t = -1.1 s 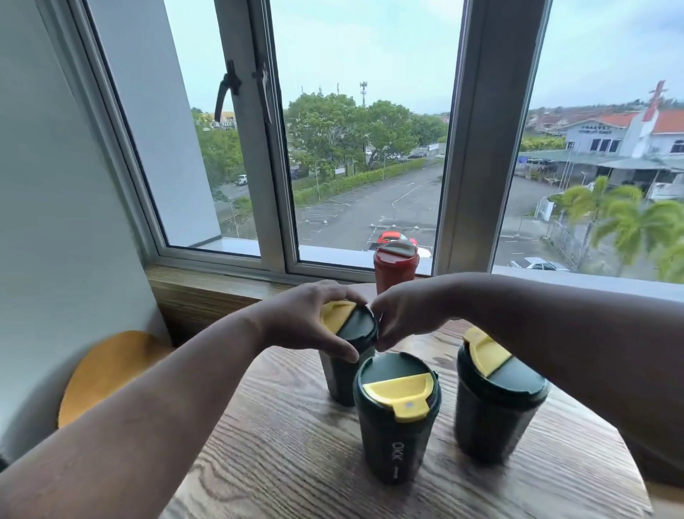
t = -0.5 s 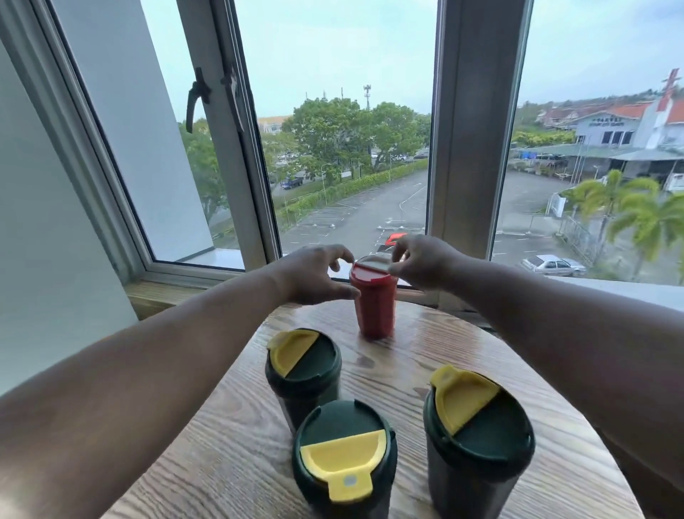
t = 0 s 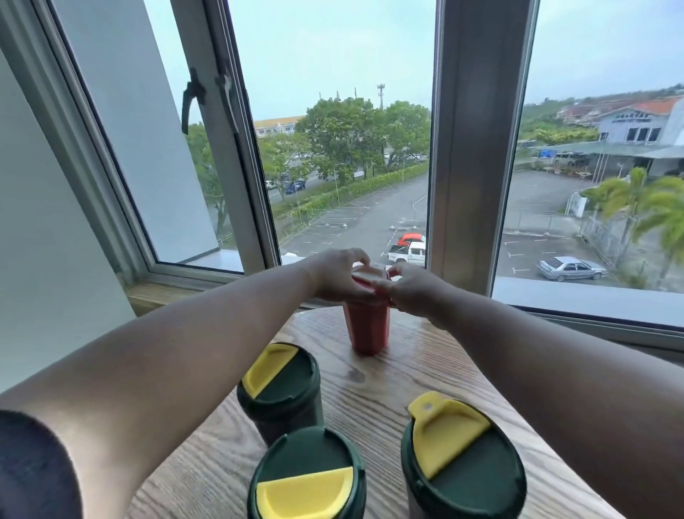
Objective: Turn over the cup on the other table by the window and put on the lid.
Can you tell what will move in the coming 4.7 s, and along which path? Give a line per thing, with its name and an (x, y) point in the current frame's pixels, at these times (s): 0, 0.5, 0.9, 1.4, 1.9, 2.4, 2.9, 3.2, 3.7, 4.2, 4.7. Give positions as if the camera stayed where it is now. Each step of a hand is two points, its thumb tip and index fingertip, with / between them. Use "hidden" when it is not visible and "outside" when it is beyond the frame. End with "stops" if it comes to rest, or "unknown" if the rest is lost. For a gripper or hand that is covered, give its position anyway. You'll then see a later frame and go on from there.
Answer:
red tumbler with grey lid flap: (367, 312) (365, 355) (366, 375) (364, 377) (369, 377) (367, 375) (367, 375) (366, 378) (369, 370) stops
dark green tumbler with yellow lid flap: (281, 396) (281, 396) (281, 396) (281, 396) (289, 396) (298, 392) (299, 390) (297, 391) (286, 377) stops
dark green tumbler with yellow lid flap: (308, 487) (308, 487) (308, 487) (308, 487) (308, 487) (308, 487) (308, 487) (308, 487) outside outside (308, 508)
dark green tumbler with yellow lid flap: (462, 465) (462, 465) (462, 465) (462, 465) (462, 465) (462, 465) (462, 465) (462, 465) (455, 485) (436, 490) (425, 489)
left hand: (381, 298)/(369, 265) (375, 351)/(372, 301) (387, 380)/(376, 318) (329, 363)/(331, 323) (287, 374)/(304, 359) (291, 368)/(308, 351) (297, 378)/(310, 360) (295, 380)/(313, 356) outside/(336, 436) outside/(307, 409) outside/(277, 415)
right hand: (370, 281)/(380, 284) (366, 323)/(379, 318) (373, 348)/(383, 341) (373, 351)/(384, 354) (361, 362)/(370, 323) (363, 353)/(366, 318) (359, 354)/(367, 318) (362, 348)/(373, 316) (412, 450)/(396, 396) (422, 474)/(405, 404) outside/(410, 428)

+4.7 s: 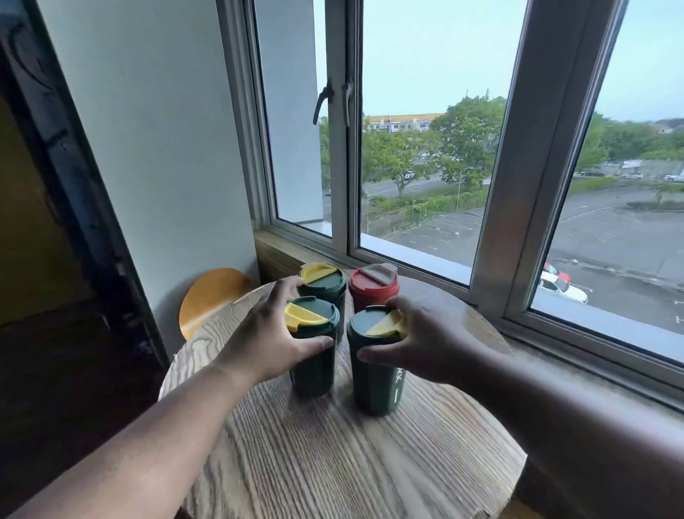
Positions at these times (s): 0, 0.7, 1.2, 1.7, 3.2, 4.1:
dark green tumbler with yellow lid flap: (378, 362) (371, 342) (371, 341) (373, 343) (381, 346) (381, 346)
left hand: (332, 343)/(305, 279) (327, 338)/(309, 271) (324, 341)/(307, 273) (330, 339)/(312, 275) (308, 286)/(325, 263) (293, 271)/(314, 257)
right hand: (358, 356)/(375, 316) (348, 334)/(367, 297) (345, 331)/(365, 287) (351, 334)/(372, 289) (367, 277)/(377, 279) (374, 260)/(384, 280)

